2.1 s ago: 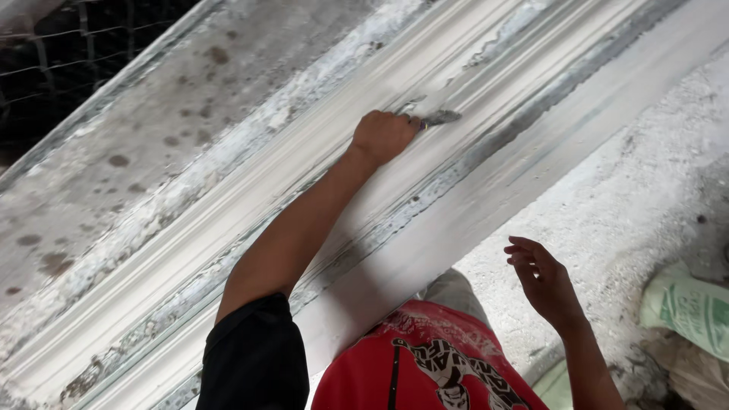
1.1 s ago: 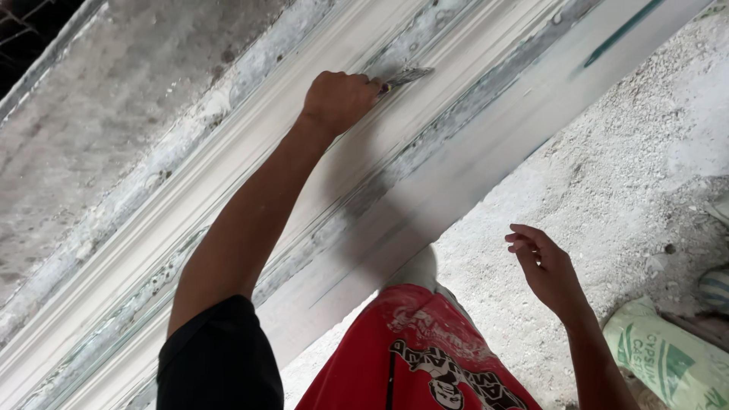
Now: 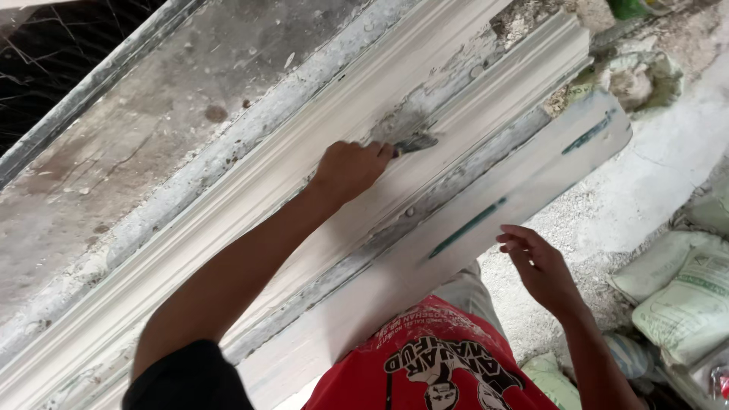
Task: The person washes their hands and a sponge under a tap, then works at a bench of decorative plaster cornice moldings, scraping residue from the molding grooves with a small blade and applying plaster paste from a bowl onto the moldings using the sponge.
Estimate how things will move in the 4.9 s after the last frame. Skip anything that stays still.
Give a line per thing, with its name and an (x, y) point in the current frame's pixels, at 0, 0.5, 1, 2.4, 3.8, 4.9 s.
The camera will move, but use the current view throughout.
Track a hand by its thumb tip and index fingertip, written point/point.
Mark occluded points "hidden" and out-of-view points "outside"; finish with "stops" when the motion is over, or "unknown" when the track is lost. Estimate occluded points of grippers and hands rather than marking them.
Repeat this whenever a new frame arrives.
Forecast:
small metal scraper with purple handle: (404, 146) (519, 48) (546, 18) (590, 91) (569, 46) (583, 22)
left hand: (373, 162)/(385, 146) (488, 65)/(489, 56) (525, 38)/(516, 33) (457, 104)/(428, 85) stops
right hand: (511, 245)/(504, 229) (629, 135)/(614, 124) (632, 105)/(613, 98) (593, 93)/(581, 88) (579, 53)/(573, 49) (597, 28)/(589, 23)

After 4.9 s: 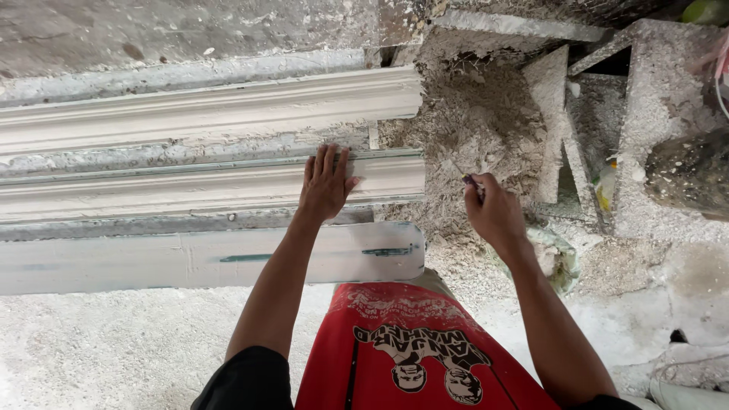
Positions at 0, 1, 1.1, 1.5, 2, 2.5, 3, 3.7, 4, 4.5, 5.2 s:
small metal scraper with purple handle: (467, 179) (441, 147) (438, 150) (433, 122) (439, 116) (437, 93) (449, 107) (438, 99) (437, 102) (432, 111) (443, 112)
right hand: (469, 189)/(474, 183) (441, 158)/(445, 156) (441, 156)/(445, 154) (441, 136)/(443, 137) (440, 121)/(443, 123) (445, 107)/(446, 108) (456, 118)/(454, 123) (449, 107)/(451, 113) (446, 109)/(446, 113) (443, 122)/(441, 128) (450, 123)/(445, 126)

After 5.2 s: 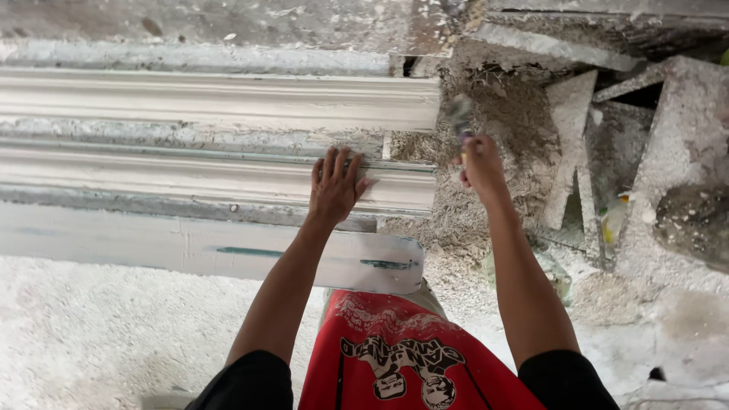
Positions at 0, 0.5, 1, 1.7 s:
small metal scraper with purple handle: (462, 129) (477, 150) (203, 261) (31, 330)
left hand: (367, 178)/(357, 155) (385, 168)/(376, 136) (197, 286)/(222, 280) (37, 339)/(55, 330)
right hand: (469, 141)/(463, 142) (473, 176)/(475, 170) (227, 287)/(237, 289) (129, 303)/(140, 296)

